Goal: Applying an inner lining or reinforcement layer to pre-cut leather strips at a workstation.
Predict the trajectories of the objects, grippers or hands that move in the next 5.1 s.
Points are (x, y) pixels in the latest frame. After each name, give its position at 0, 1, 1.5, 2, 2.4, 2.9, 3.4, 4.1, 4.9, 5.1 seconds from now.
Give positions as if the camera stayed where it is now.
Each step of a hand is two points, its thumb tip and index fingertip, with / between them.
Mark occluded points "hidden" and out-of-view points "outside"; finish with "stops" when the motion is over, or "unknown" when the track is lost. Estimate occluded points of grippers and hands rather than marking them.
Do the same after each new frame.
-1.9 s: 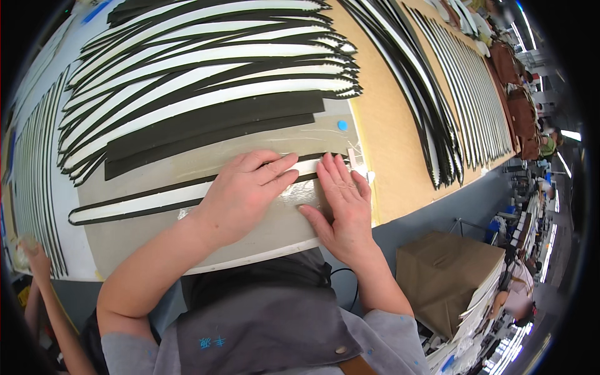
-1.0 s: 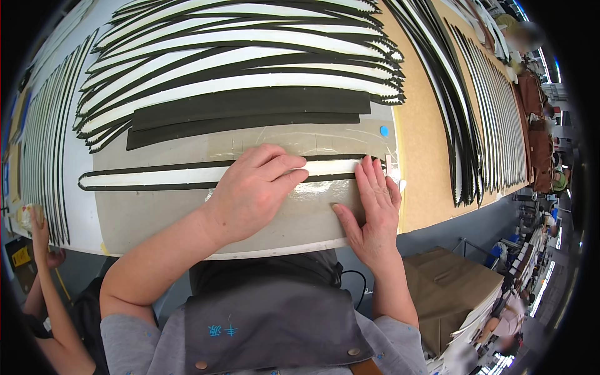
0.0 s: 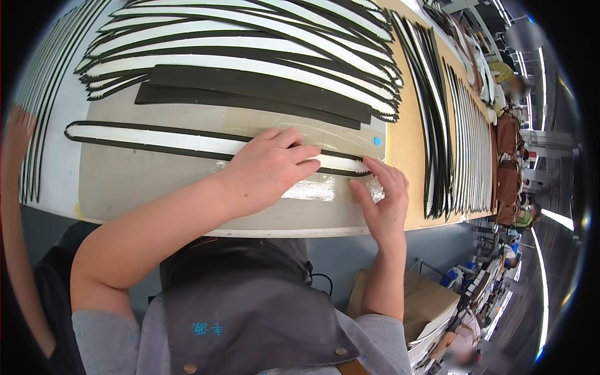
black leather strip with white lining: (220, 145) (230, 149) (226, 147) (225, 147) (226, 149) (212, 148) (207, 147) (210, 146) (194, 144) (192, 143)
left hand: (290, 175)/(313, 164) (282, 171)/(305, 163) (286, 174)/(312, 164) (289, 176)/(311, 165) (291, 177)/(310, 167) (279, 176)/(295, 171) (289, 171)/(304, 162) (283, 165)/(302, 144) (268, 177)/(289, 139) (270, 174)/(284, 139)
right hand: (352, 185)/(364, 161) (379, 159)/(375, 150) (355, 169)/(367, 159) (346, 185)/(354, 144) (320, 203)/(336, 157) (291, 205)/(317, 154) (290, 204)/(315, 157) (291, 203)/(310, 159) stops

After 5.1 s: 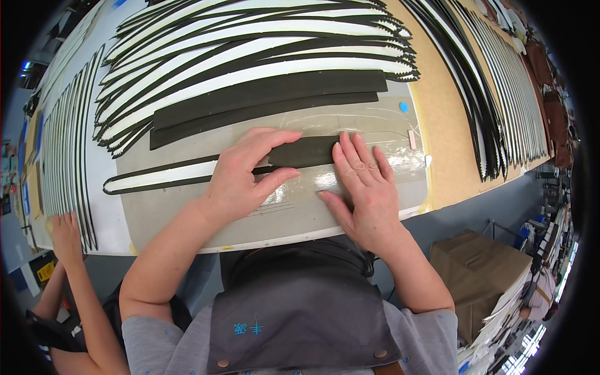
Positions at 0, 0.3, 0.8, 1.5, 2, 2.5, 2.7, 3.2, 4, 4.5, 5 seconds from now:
left hand: (295, 176)/(298, 138) (291, 174)/(295, 143) (294, 174)/(302, 149) (289, 173)/(298, 153) (293, 172)/(300, 155) (288, 169)/(297, 147) (283, 171)/(297, 157) (279, 178)/(294, 162) (301, 166)/(290, 155) (307, 174)/(299, 172) (283, 162)/(292, 151)
right hand: (327, 194)/(338, 145) (327, 194)/(338, 145) (327, 196)/(336, 148) (297, 213)/(306, 155) (302, 212)/(315, 152) (315, 204)/(317, 149) (317, 203)/(314, 152) (321, 197)/(314, 156) (342, 155)/(348, 133) (344, 166)/(345, 154) (344, 161)/(343, 149)

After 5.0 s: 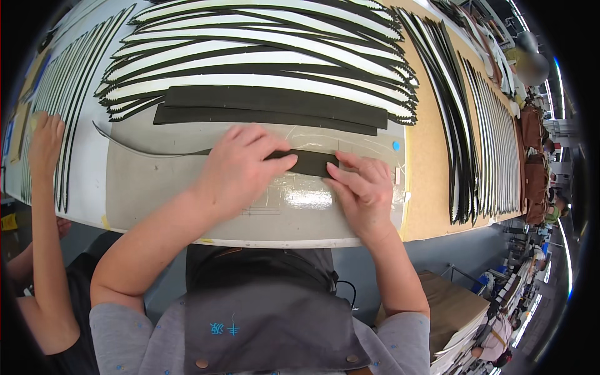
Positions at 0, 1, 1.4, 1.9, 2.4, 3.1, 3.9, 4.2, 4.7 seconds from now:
black leather strip with white lining: (204, 153) (206, 163) (193, 165) (192, 166) (191, 165) (195, 164) stops
small white marking chalk: (408, 197) (408, 197) (408, 197) (408, 197) (408, 197) (408, 197) (408, 197) (407, 193) (379, 173)
left hand: (276, 170)/(288, 161) (269, 181)/(290, 170) (264, 183)/(269, 166) (262, 184)/(268, 169) (249, 183)/(263, 167) (260, 195)/(270, 166) (255, 198)/(267, 166) (256, 197)/(270, 165) (266, 197)/(273, 168)
right hand: (331, 181)/(334, 170) (326, 192)/(325, 173) (330, 192)/(329, 174) (333, 192)/(330, 173) (324, 199)/(322, 172) (315, 203)/(321, 169) (403, 184)/(411, 167) (407, 194)/(413, 188) (381, 175)/(382, 168)

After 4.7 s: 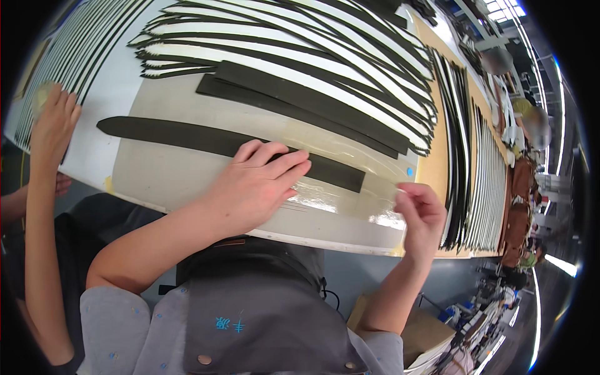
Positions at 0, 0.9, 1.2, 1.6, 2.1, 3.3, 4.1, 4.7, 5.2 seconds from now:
black leather strip with white lining: (230, 143) (225, 143) (223, 143) (223, 143) (223, 142) (224, 144) (234, 144) (259, 151) (493, 109)
small white marking chalk: (398, 191) (312, 149) (322, 151) (309, 171) (355, 177) (429, 199) stops
right hand: (396, 193)/(397, 188) (319, 147)/(322, 149) (327, 150)/(333, 150) (316, 170)/(321, 169) (368, 178)/(372, 176) (329, 215)/(343, 174) (330, 207)/(347, 176) (360, 188)/(363, 189) (391, 196)/(427, 158)

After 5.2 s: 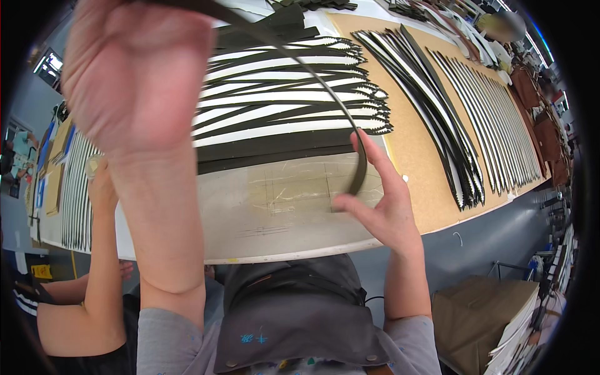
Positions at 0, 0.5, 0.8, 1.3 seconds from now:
black leather strip with white lining: (305, 66) (273, 193) (269, 195) (281, 193)
left hand: outside (166, 185)/(170, 172) (166, 189)/(153, 178) (175, 202)/(161, 188)
right hand: (351, 188)/(367, 137) (350, 219)/(351, 193) (348, 224)/(356, 192) (352, 220)/(360, 188)

